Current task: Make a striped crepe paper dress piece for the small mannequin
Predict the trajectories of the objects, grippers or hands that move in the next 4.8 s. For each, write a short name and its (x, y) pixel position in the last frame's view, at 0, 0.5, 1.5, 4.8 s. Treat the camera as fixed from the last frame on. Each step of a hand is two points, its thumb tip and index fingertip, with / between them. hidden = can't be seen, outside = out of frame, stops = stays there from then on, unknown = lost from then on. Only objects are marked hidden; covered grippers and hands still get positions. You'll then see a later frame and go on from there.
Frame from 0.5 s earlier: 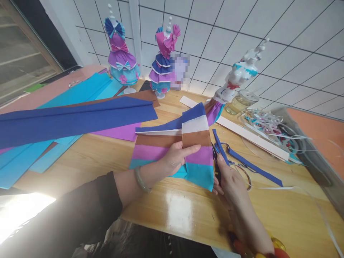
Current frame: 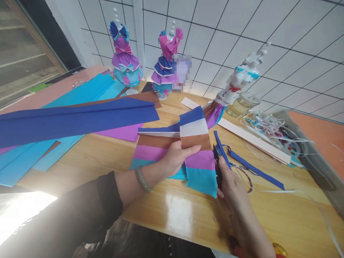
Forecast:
right hand: (219, 159)/(212, 183) (217, 157)/(211, 183) (216, 154)/(209, 175) unknown

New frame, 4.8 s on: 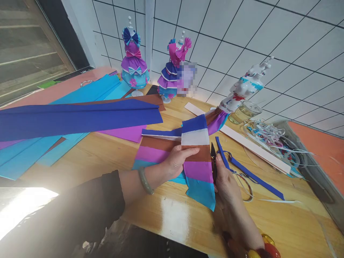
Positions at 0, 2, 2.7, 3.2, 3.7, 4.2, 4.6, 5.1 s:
left hand: (203, 148)/(203, 143) (199, 142)/(200, 139) (197, 142)/(198, 138) (197, 142)/(197, 138) (198, 142)/(198, 139) (197, 142)/(198, 139) (197, 141)/(197, 137) (195, 139)/(195, 136)

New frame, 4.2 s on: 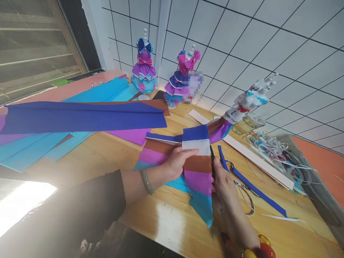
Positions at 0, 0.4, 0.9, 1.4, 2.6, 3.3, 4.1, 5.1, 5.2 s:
right hand: (213, 158)/(202, 165) (213, 157)/(204, 163) (214, 157)/(206, 173) (214, 152)/(207, 166) (213, 153)/(208, 167) (213, 153)/(209, 172) (212, 153)/(210, 171) (214, 152)/(208, 167) (214, 152)/(207, 165)

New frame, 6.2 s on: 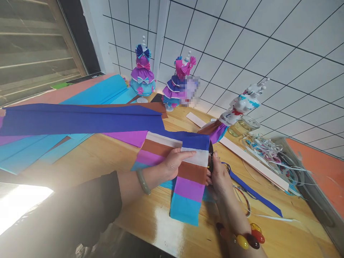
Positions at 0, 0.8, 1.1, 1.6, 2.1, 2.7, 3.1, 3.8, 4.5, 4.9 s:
black scissors: (211, 154) (211, 155) (211, 155) (214, 154) (214, 154) (213, 154) (208, 157) (201, 161) stops
narrow striped crepe paper strip: (192, 173) (192, 173) (192, 173) (193, 174) (193, 174) (193, 174) (189, 174) (188, 180) stops
large striped crepe paper sheet: (157, 151) (157, 152) (157, 152) (157, 151) (157, 151) (157, 151) (153, 149) (160, 162) stops
left hand: (199, 153)/(198, 152) (198, 153)/(198, 151) (198, 152)/(198, 150) (200, 153)/(201, 150) (200, 153)/(201, 149) (200, 154)/(201, 151) (193, 136)/(190, 130) (196, 152)/(192, 149) (196, 150)/(189, 152) (197, 149)/(190, 153)
right hand: (212, 152)/(203, 165) (212, 152)/(204, 166) (213, 152)/(203, 164) (215, 152)/(205, 164) (215, 152)/(205, 163) (214, 153)/(207, 165) (210, 154)/(204, 172) (203, 158)/(201, 178) (202, 158)/(201, 174) (203, 158)/(204, 178)

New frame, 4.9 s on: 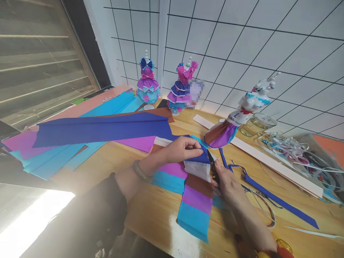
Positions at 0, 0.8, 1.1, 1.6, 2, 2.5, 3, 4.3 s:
black scissors: (212, 164) (213, 164) (212, 165) (212, 165) (211, 165) (210, 164) (210, 165) (319, 242)
narrow striped crepe paper strip: (198, 186) (199, 187) (198, 187) (197, 187) (197, 188) (197, 188) (197, 190) (207, 174)
large striped crepe paper sheet: (170, 168) (170, 168) (170, 168) (169, 169) (168, 169) (169, 169) (170, 169) (85, 127)
left hand: (205, 152)/(198, 156) (204, 153)/(201, 157) (205, 155)/(200, 156) (205, 157)/(199, 159) (205, 157)/(199, 159) (204, 157)/(199, 158) (204, 158)/(199, 159) (225, 163)/(218, 164)
right hand: (212, 160)/(215, 182) (214, 161)/(215, 185) (214, 161)/(214, 184) (213, 163)/(212, 183) (212, 162)/(213, 186) (211, 162)/(210, 184) (210, 162)/(210, 183) (307, 240)/(312, 231)

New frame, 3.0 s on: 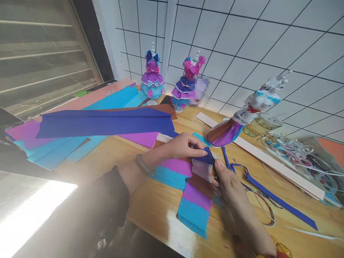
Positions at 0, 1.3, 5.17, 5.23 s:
black scissors: (213, 163) (305, 237) hidden hidden
narrow striped crepe paper strip: (200, 186) (214, 171) hidden (211, 236)
large striped crepe paper sheet: (174, 164) (104, 120) stops
left hand: (209, 155)/(203, 156) (233, 160)/(224, 161) (181, 172)/(199, 150) (193, 198)/(212, 180)
right hand: (214, 160)/(213, 180) (307, 239)/(312, 232) unknown

